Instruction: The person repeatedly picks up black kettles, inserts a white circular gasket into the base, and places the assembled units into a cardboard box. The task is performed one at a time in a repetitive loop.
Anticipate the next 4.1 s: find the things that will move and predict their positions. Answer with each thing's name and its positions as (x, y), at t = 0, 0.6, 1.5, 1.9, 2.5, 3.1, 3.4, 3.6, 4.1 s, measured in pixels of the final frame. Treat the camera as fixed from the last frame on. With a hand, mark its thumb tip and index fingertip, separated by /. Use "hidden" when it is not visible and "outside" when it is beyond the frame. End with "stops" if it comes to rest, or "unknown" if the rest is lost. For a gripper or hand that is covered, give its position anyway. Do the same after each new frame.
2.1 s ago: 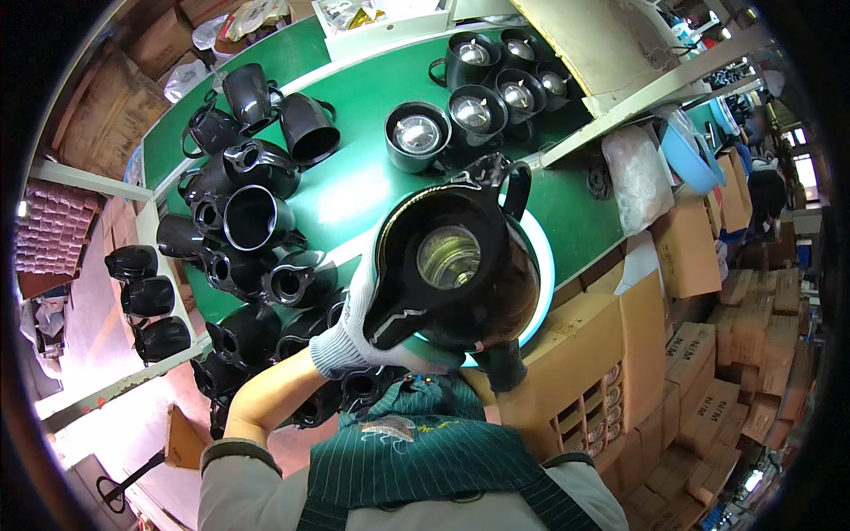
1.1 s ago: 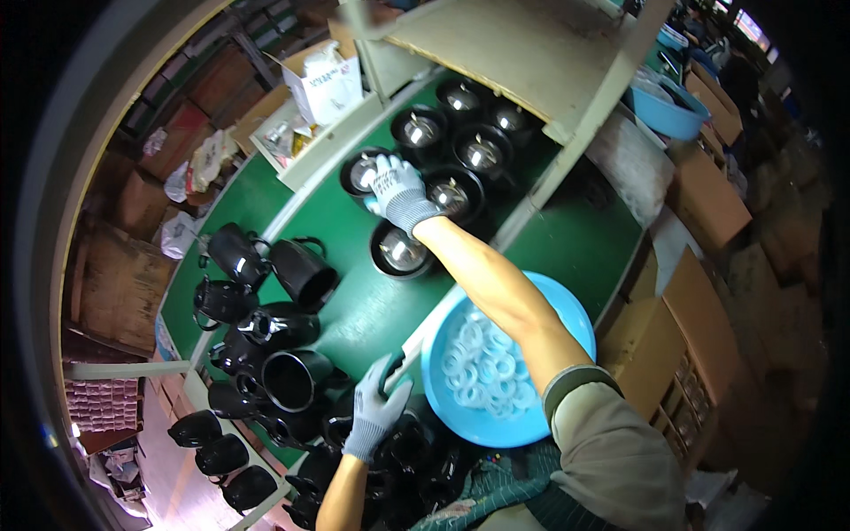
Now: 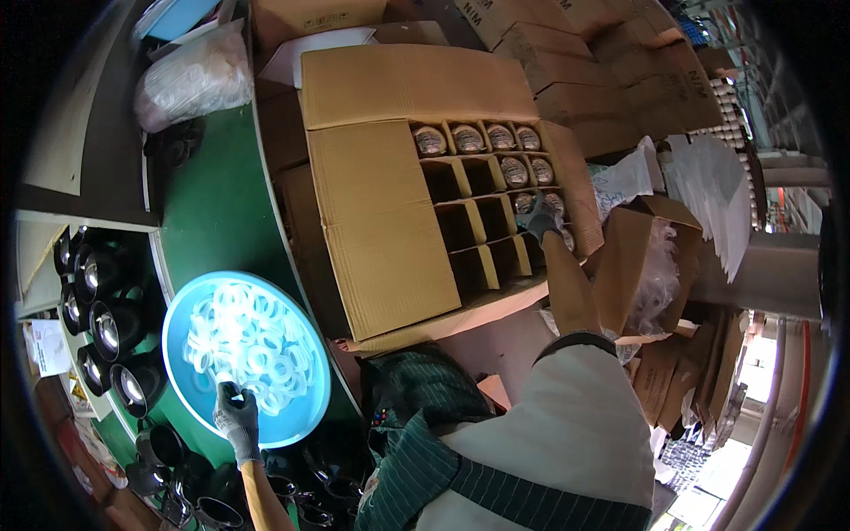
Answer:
black kettle: (222, 508) (222, 508) (222, 508) (222, 508) (222, 508) (204, 439) (195, 429) (190, 469) (231, 513)
silver glass liner: (527, 206) (547, 174) (233, 450) (229, 469) (197, 516) (181, 433) (170, 420) (178, 448) outside
white ring gasket: hidden hidden (232, 498) (242, 466) (216, 530) hidden hidden hidden hidden
white ring gasket: hidden hidden (240, 508) outside outside (219, 483) (202, 468) outside outside
left hand: (245, 393)/(236, 392) (236, 392)/(228, 383) (242, 507)/(204, 494) (240, 522)/(233, 528) outside/(245, 530) (218, 488)/(217, 485) (205, 469)/(206, 462) (200, 530)/outside outside
right hand: (517, 218)/(539, 192) (554, 181)/(575, 155) (269, 435)/(229, 383) (240, 440)/(235, 425) (208, 507)/(178, 475) (198, 438)/(172, 402) (182, 421)/(170, 400) (206, 428)/(197, 425) (264, 476)/(245, 469)

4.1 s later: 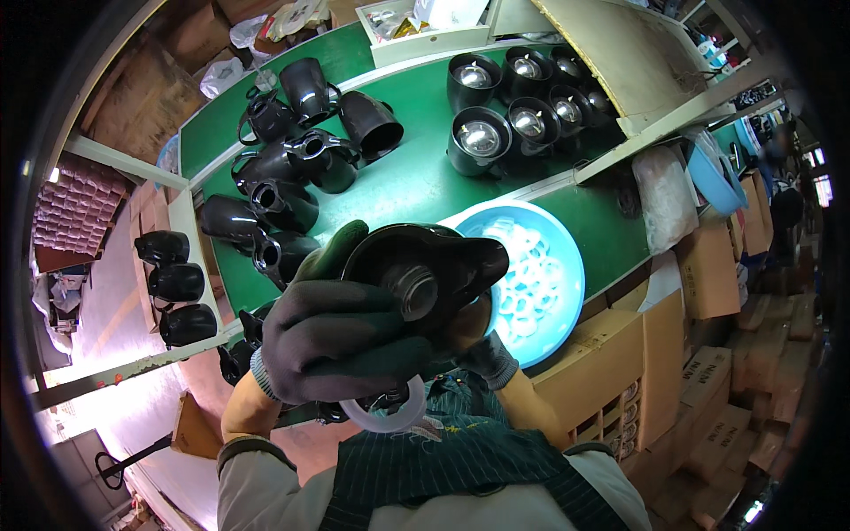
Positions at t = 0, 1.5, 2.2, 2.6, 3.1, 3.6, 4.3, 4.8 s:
black kettle: (418, 285) (424, 161) (430, 156) stops
silver glass liner: (414, 289) (422, 159) (430, 156) stops
silver glass liner: hidden hidden (647, 444) (613, 447) (611, 449) (627, 381) (563, 303) (529, 241)
white ring gasket: (382, 404) hidden (447, 341) (486, 308) (507, 314) (559, 321) (467, 271) (475, 229)
left hand: (390, 348)/(418, 358) (351, 221)/(359, 208) (448, 334)/(460, 309) (491, 300)/(493, 294) (511, 309)/(509, 298) (549, 318)/(559, 296) (478, 292)/(475, 226) (386, 100)/(360, 97)
right hand: (441, 320)/(428, 289) (417, 198)/(421, 178) (558, 345)/(590, 337) (600, 451)/(612, 458) (602, 454)/(623, 454) (570, 405)/(593, 370) (515, 356)/(564, 289) (549, 282)/(536, 268)

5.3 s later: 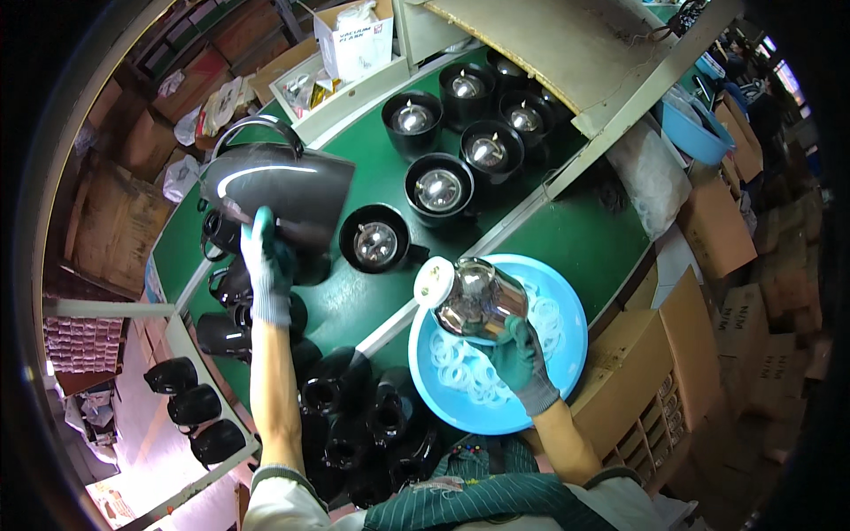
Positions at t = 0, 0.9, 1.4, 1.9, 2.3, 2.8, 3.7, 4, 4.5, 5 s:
black kettle: (282, 196) (465, 391) (404, 239) (365, 151) (381, 151) stops
silver glass liner: (478, 301) (467, 399) (392, 222) (362, 148) (377, 150) stops
silver glass liner: hidden hidden hidden hidden hidden (637, 491) (639, 498) (640, 500) (584, 442) (511, 407)
white ring gasket: hidden hidden hidden hidden hidden hidden (490, 347) (497, 346) (533, 421) (473, 382)
left hand: (275, 211)/(275, 198) (451, 470)/(443, 367) (414, 308)/(389, 272) (460, 395)/(463, 366) (462, 352)/(462, 343) (464, 343)/(467, 323) (488, 361)/(487, 344) (495, 356)/(494, 342) (512, 437)/(526, 407) (466, 461)/(460, 407)
right hand: (521, 316)/(497, 298) (519, 403)/(508, 347) (469, 301)/(474, 255) (357, 172)/(356, 154) (432, 260)/(437, 226) (632, 486)/(635, 489) (630, 486)/(644, 483) (650, 470)/(667, 464) (565, 466)/(598, 403) (554, 409)/(515, 391)

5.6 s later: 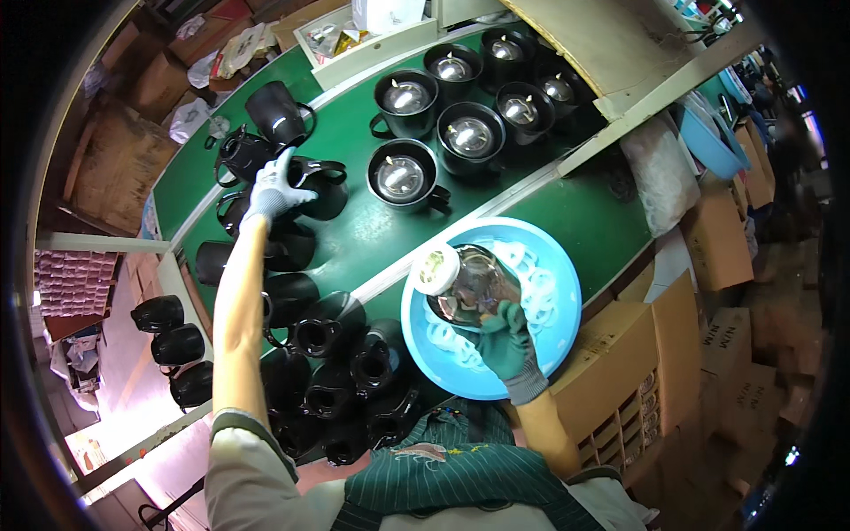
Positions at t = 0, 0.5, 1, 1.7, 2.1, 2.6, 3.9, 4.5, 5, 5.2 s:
black kettle: (316, 189) (422, 318) (429, 314) (376, 230) (297, 138) (360, 130) hidden (428, 196) hidden hidden
silver glass liner: (471, 287) (398, 321) (400, 304) (348, 233) (353, 171) (357, 130) hidden hidden hidden hidden
silver glass liner: hidden hidden hidden hidden hidden hidden (597, 463) (638, 484) (507, 436) (493, 426)
white ring gasket: hidden hidden hidden hidden hidden hidden hidden (484, 327) (447, 455) (418, 449)
left hand: (311, 200)/(288, 149) (394, 394)/(380, 264) (382, 399)/(367, 261) (347, 299)/(264, 178) (264, 194)/(232, 177) (370, 333)/(368, 303) (454, 286)/(459, 272) (485, 329)/(483, 318) (423, 462)/(430, 449) (395, 463)/(396, 448)
right hand: (521, 317)/(511, 317) (451, 355)/(457, 304) (486, 348)/(485, 319) (450, 272)/(438, 242) (328, 186)/(330, 151) (356, 148)/(362, 131) (596, 466)/(606, 466) (622, 489)/(641, 489) (508, 493)/(538, 441) (478, 481)/(540, 434)

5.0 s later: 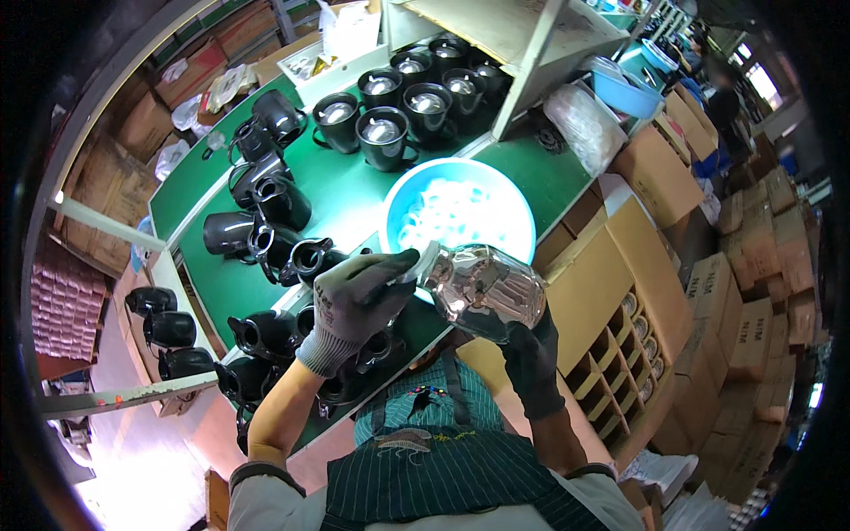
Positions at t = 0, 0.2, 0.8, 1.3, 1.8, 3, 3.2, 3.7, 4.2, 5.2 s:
black kettle: (319, 262) (319, 262) (319, 262) (319, 262) (325, 244) (348, 160) (347, 156) stops
silver glass liner: (486, 288) (464, 276) (423, 231) (442, 244) (447, 249) (354, 163) (344, 154) hidden hidden (350, 151)
silver glass liner: hidden hidden hidden hidden hidden hidden hidden hidden (644, 384) (637, 358)
white ring gasket: (425, 263) (396, 252) (368, 215) (417, 233) hidden hidden hidden hidden hidden hidden
white ring gasket: hidden hidden hidden hidden hidden (279, 206) (304, 240) (385, 257) (465, 302) (526, 274)
left hand: (406, 285)/(407, 253) (379, 285)/(376, 251) (347, 244)/(345, 205) (315, 264)/(305, 214) (284, 271)/(245, 169) (311, 230)/(280, 209) (311, 260)/(304, 245) (372, 270)/(386, 252) (458, 297)/(464, 294) (518, 281)/(516, 269)
right hand: (505, 326)/(516, 281) (469, 319)/(512, 262) (456, 259)/(452, 239) (485, 255)/(450, 248) (474, 256)/(436, 249) (361, 191)/(360, 168) (346, 177)/(344, 168) (463, 275)/(477, 253) (635, 387)/(644, 392) (640, 382)/(660, 370)

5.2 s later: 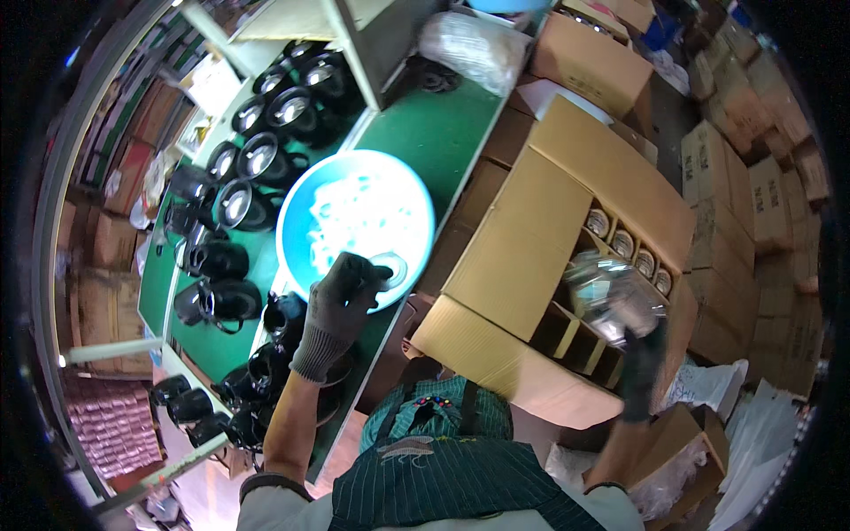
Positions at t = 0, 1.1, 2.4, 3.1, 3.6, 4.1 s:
black kettle: (230, 300) (230, 300) (262, 306) (265, 241) (210, 185) (225, 206)
black kettle: (188, 255) (188, 255) (188, 255) (188, 255) (206, 263) (192, 311)
silver glass liner: (614, 297) (253, 301) (219, 312) hidden hidden (210, 204)
white ring gasket: (386, 271) (208, 309) hidden hidden hidden hidden
left hand: (378, 283)/(372, 271) (204, 354)/(199, 315) (197, 362)/(155, 303) (206, 290)/(186, 262) (238, 240)/(226, 223) (207, 277)/(198, 273)
right hand: (623, 330)/(648, 306) (273, 351)/(270, 259) (278, 312)/(275, 289) (286, 262)/(287, 236) (212, 200)/(209, 181) (218, 218)/(218, 212)

